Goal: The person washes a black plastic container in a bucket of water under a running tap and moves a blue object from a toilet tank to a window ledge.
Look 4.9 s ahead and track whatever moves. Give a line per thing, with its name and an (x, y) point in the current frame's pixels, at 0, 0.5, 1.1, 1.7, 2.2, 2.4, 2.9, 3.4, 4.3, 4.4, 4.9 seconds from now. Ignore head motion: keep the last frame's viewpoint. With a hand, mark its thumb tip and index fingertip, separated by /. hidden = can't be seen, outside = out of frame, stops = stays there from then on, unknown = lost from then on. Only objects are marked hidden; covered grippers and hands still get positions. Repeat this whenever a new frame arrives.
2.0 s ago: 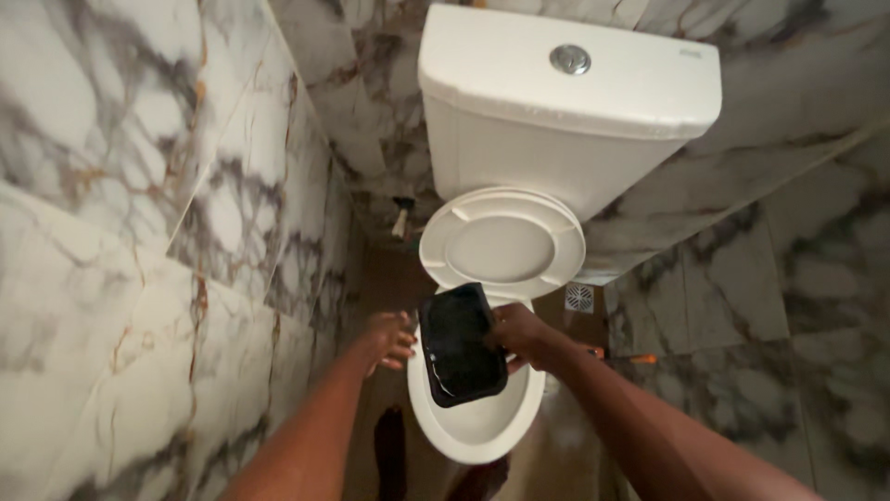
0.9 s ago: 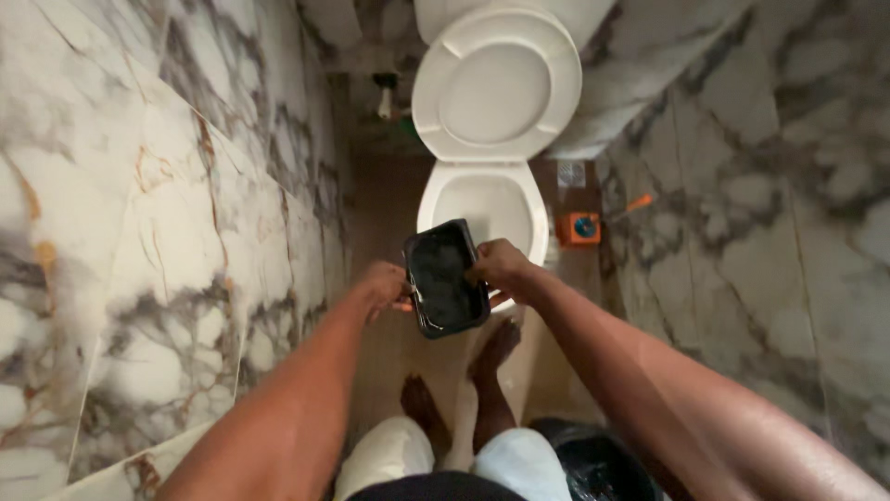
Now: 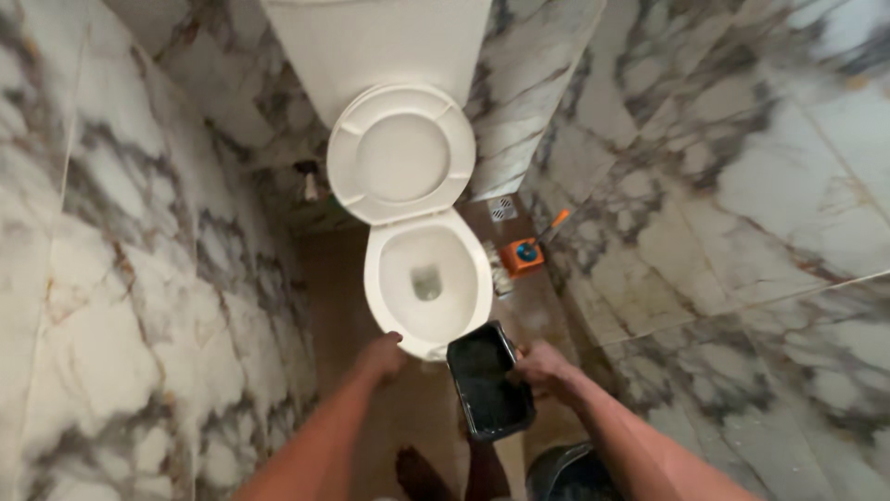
black rectangular plastic container: (489, 380) (523, 363) (536, 313) (511, 244) (461, 200) (435, 188) (400, 213) (455, 257) (468, 249) (473, 241) (499, 86)
left hand: (400, 355)/(399, 337) (425, 323)/(428, 304) (447, 292)/(452, 276) (433, 257)/(430, 243) (394, 237)/(389, 222) (371, 239)/(366, 225) (351, 280)/(334, 258) (357, 277)/(346, 262) (385, 281)/(366, 253) (381, 261)/(361, 232) (415, 59)/(397, 16)
right hand: (510, 379)/(514, 372) (542, 362)/(553, 358) (552, 307)/(560, 308) (520, 235)/(526, 229) (465, 184)/(476, 190) (437, 171)/(455, 179) (390, 198)/(408, 193) (439, 255)/(445, 229) (469, 233)/(498, 230) (487, 231)/(507, 234) (510, 89)/(541, 79)

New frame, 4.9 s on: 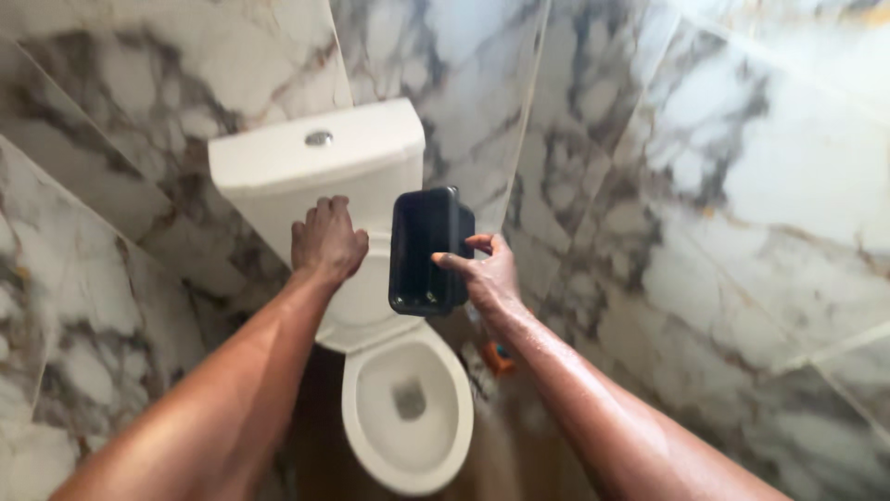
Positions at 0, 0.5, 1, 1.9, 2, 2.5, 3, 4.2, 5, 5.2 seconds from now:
black rectangular plastic container: (428, 252) (375, 152) (342, 106) (353, 101) (353, 104) (349, 108) (322, 123) (362, 297) (568, 396) (621, 434)
left hand: (360, 233)/(342, 202) (307, 172)/(294, 141) (310, 147)/(292, 124) (334, 151)/(331, 148) (333, 146)/(330, 142) (344, 194)/(323, 134) (337, 217)/(309, 166) (343, 341)/(319, 283) (494, 411)/(490, 346) (538, 439)/(534, 373)
right hand: (436, 257)/(465, 239) (379, 167)/(411, 132) (341, 130)/(368, 91) (350, 114)/(376, 82) (351, 111)/(376, 79) (347, 121)/(366, 84) (334, 164)/(347, 122) (366, 319)/(394, 288) (575, 406)/(613, 404) (627, 447)/(665, 451)

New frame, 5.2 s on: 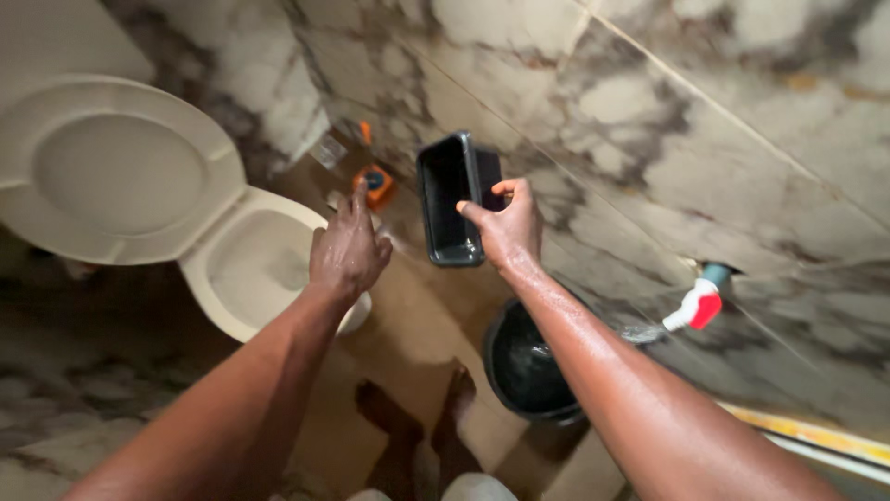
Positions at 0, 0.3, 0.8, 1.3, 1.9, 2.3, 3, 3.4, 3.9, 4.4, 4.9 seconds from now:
black rectangular plastic container: (458, 199) (505, 241) (531, 332) (555, 335) (560, 341) (544, 337) (541, 345) (526, 325) (401, 326) (382, 279) (346, 238)
left hand: (384, 243)/(353, 180) (429, 279)/(409, 220) (454, 323)/(458, 273) (487, 343)/(498, 295) (512, 340)/(516, 297) (500, 332)/(508, 304) (460, 329)/(456, 289) (393, 315)/(385, 281) (339, 331)/(333, 304) (348, 326)/(340, 310) (343, 323)/(336, 306)
right hand: (465, 208)/(500, 195) (510, 247)/(541, 241) (532, 333)/(553, 332) (546, 352)/(569, 351) (550, 356)/(572, 346) (535, 357)/(555, 350) (555, 362)/(562, 360) (541, 336)/(540, 325) (423, 319)/(422, 313) (398, 275)/(397, 272) (355, 230)/(360, 228)

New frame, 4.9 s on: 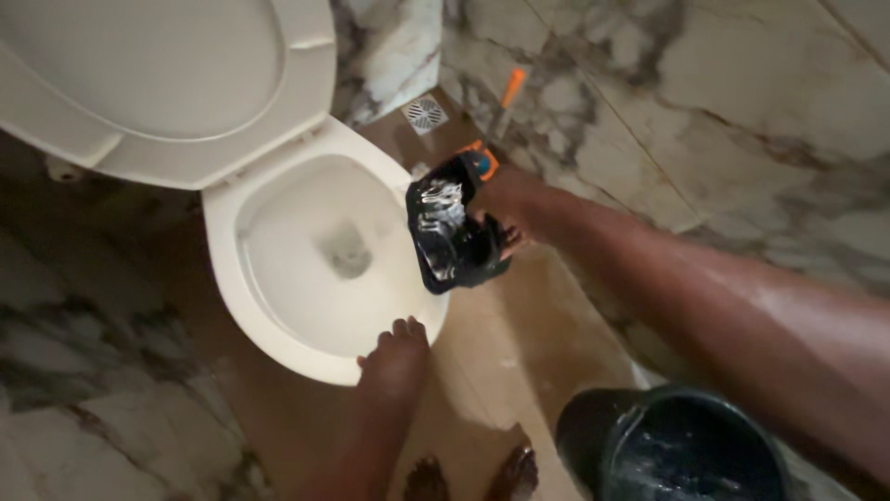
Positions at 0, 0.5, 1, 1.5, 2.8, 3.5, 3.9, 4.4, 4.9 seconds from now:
black rectangular plastic container: (456, 225) (393, 145) (299, 153) (248, 221) (459, 150) (536, 273) (607, 284) (676, 391) (698, 459)
left hand: (409, 355)/(405, 323) (406, 331)/(410, 307) (297, 341)/(229, 308) (237, 319)/(255, 313) (437, 346)/(457, 367) (508, 280)/(492, 283) (557, 301)/(545, 282) (641, 395)/(607, 389) (646, 457)/(622, 428)
right hand: (475, 217)/(479, 217) (399, 120)/(412, 122) (294, 114)/(319, 124) (230, 217)/(229, 182) (495, 197)/(487, 147) (567, 285)/(565, 282) (646, 307)/(646, 300) (705, 419)/(717, 411) (729, 491)/(742, 484)

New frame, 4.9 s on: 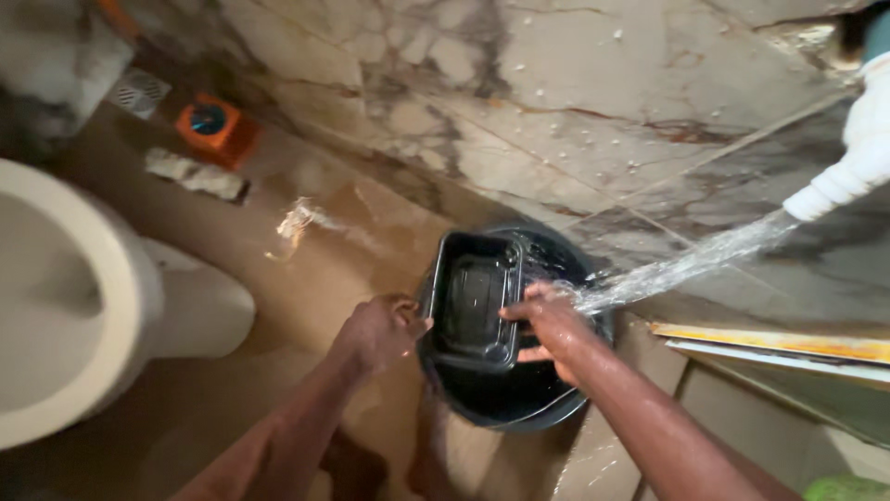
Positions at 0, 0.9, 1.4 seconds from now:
black rectangular plastic container: (477, 299) (507, 324) (498, 328)
left hand: (428, 324)/(413, 309) (469, 342)/(447, 314) (483, 328)/(459, 301)
right hand: (506, 312)/(519, 299) (528, 343)/(531, 342) (508, 349)/(508, 342)

